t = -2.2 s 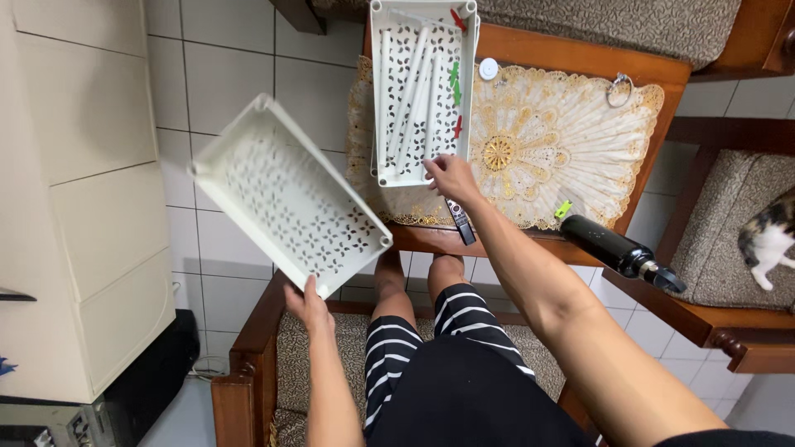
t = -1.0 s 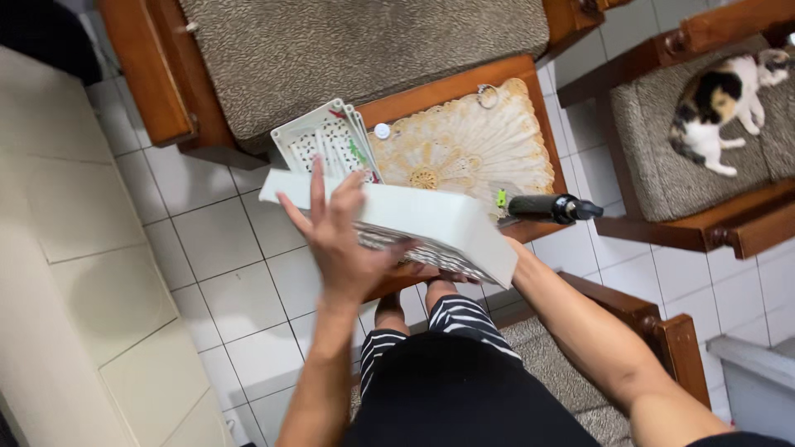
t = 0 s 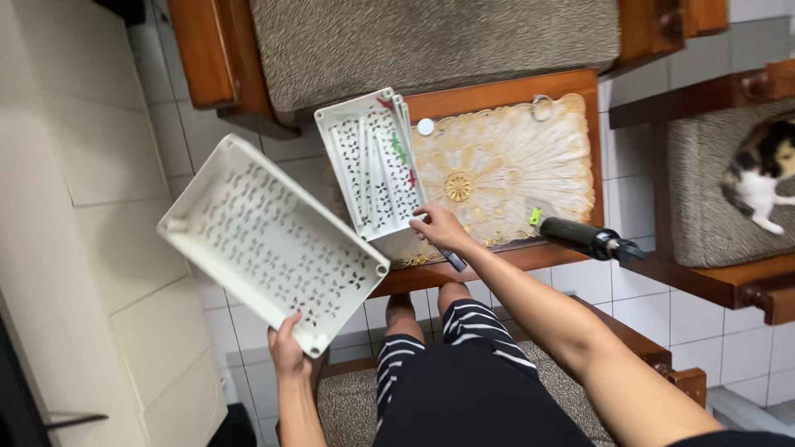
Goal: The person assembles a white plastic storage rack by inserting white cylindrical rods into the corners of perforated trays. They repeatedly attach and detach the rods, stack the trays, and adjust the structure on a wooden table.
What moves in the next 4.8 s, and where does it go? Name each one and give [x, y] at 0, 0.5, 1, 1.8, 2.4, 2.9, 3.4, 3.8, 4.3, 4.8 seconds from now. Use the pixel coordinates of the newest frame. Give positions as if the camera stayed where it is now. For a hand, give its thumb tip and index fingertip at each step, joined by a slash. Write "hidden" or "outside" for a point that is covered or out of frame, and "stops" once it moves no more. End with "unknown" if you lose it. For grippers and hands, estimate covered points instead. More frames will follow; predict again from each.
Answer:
white perforated plastic tray: [273, 243] [303, 316] [355, 257] [563, 275] [787, 367] hidden outside outside outside outside
white plastic rod: [386, 171] [378, 159] [509, 218] [741, 336] outside hidden hidden hidden hidden hidden
left hand: [298, 315]/[293, 298] [316, 382]/[310, 374] [350, 336]/[343, 304] [506, 362]/[471, 269] outside unknown
right hand: [413, 224]/[416, 215] [385, 204]/[395, 203] [461, 228]/[462, 226] [618, 273]/[614, 273] outside unknown

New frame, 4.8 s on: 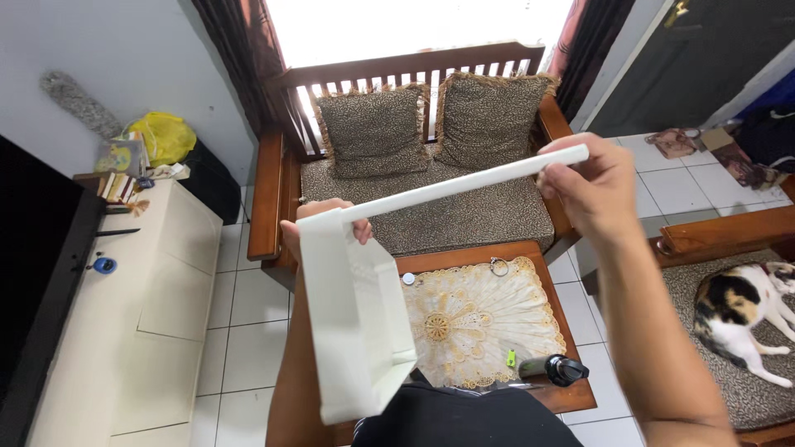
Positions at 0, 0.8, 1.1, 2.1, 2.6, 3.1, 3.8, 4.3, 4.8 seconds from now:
white perforated plastic tray: [354, 317] [336, 311] [348, 319] [363, 333] [371, 342] [382, 348] [390, 344] [433, 267] [402, 203]
white plastic rod: [465, 184] [467, 186] [478, 203] [473, 188] [474, 210] [480, 242] [470, 218] [407, 128] [382, 105]
left hand: [272, 224]/[351, 226] [283, 189]/[362, 225] [302, 218]/[370, 236] [297, 204]/[381, 224] [323, 236]/[389, 242] [342, 273]/[396, 245] [333, 254]/[392, 244] [359, 289]/[363, 236] [322, 220]/[354, 190]
right hand: [548, 166]/[544, 153] [560, 175]/[570, 167] [557, 173]/[565, 200] [528, 200]/[576, 185] [527, 217]/[562, 208] [523, 234]/[580, 256] [504, 222]/[547, 210] [516, 129]/[527, 115] [444, 212]/[438, 189]

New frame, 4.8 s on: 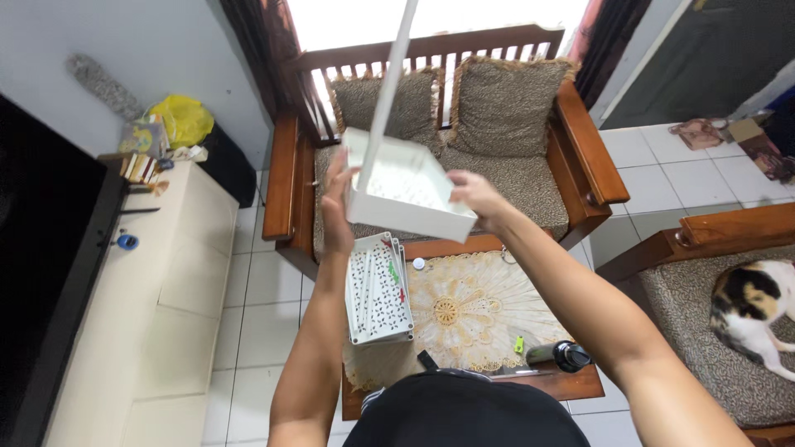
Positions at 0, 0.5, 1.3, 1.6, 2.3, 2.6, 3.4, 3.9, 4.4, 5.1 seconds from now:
white perforated plastic tray: [407, 189] [370, 149] [285, 251] [262, 270] [289, 250] [316, 233] [357, 187] [371, 183] [372, 174] [340, 183]
white plastic rod: [389, 87] [311, 153] [197, 331] [188, 349] [235, 326] [257, 279] [269, 174] [289, 153] [250, 118] [254, 84]
white plastic rod: hidden hidden hidden [389, 281] [410, 246] [449, 205] [451, 170] [435, 150] [409, 91] [412, 70]
left hand: [326, 201]/[360, 173] [336, 185]/[341, 169] [282, 308]/[251, 289] [268, 331]/[238, 314] [281, 325]/[256, 291] [294, 303]/[276, 265] [311, 237]/[302, 204] [321, 225]/[319, 191] [316, 206]/[315, 175] [433, 236]/[381, 187]
right hand: [450, 199]/[446, 176] [438, 139]/[433, 140] [374, 334]/[370, 320] [381, 322]/[382, 319] [438, 284]/[438, 278] [502, 215]/[498, 208] [462, 121]/[470, 137] [417, 120]/[428, 134] [415, 174]/[420, 194] [398, 145]/[401, 172]

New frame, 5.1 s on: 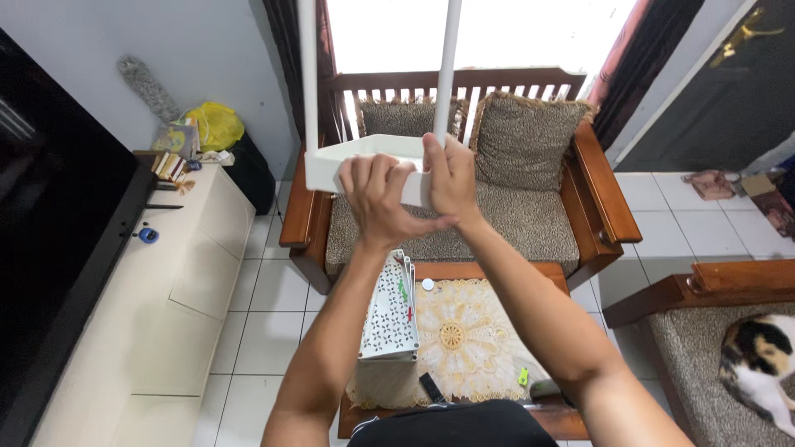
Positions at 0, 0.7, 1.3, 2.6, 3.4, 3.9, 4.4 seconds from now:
white perforated plastic tray: [373, 168] [401, 207] [385, 247] [349, 297] [398, 220] [419, 176] [427, 182]
white plastic rod: [308, 68] [384, 80] [413, 103] [450, 168] [401, 102] [365, 88] [392, 156]
white plastic rod: [447, 68] [476, 113] [470, 131] [453, 190] [484, 150] [497, 135] [552, 154]
left hand: [458, 220]/[409, 175] [391, 181]/[385, 161] [338, 163]/[367, 157] [337, 165]/[377, 178] [424, 222]/[405, 201] [466, 247]/[437, 223] [338, 221]/[353, 216]
right hand: [429, 136]/[428, 164] [437, 142]/[425, 155] [493, 113]/[490, 121] [518, 193]/[532, 209] [497, 135]/[523, 109] [460, 197]/[441, 201] [481, 200]/[466, 201]

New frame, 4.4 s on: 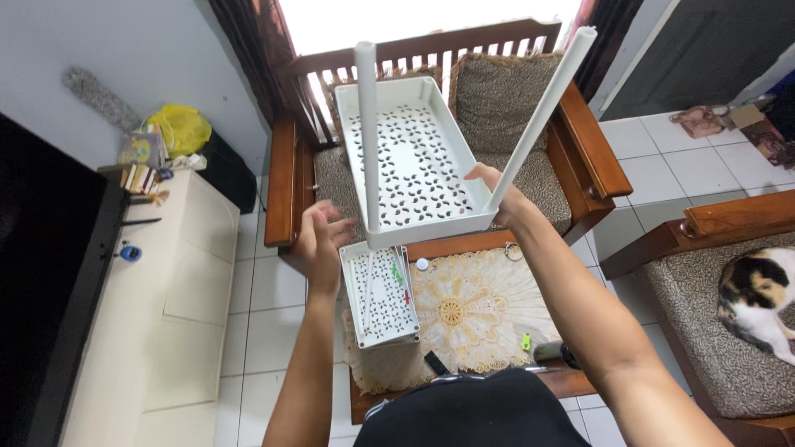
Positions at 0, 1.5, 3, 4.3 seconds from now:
white perforated plastic tray: [410, 161] [270, 358] [384, 273] [409, 185]
white plastic rod: [369, 137] outside [244, 296] [430, 82]
white plastic rod: [542, 118] [332, 387] [264, 194] [344, 91]
white plastic rod: hidden [380, 274] [499, 229] [494, 166]
left hand: [315, 216]/[332, 207] [269, 409]/[247, 398] [248, 303]/[259, 301] [393, 219]/[370, 194]
right hand: [468, 177]/[453, 178] [383, 307]/[374, 297] [453, 231]/[453, 231] [428, 218]/[433, 224]

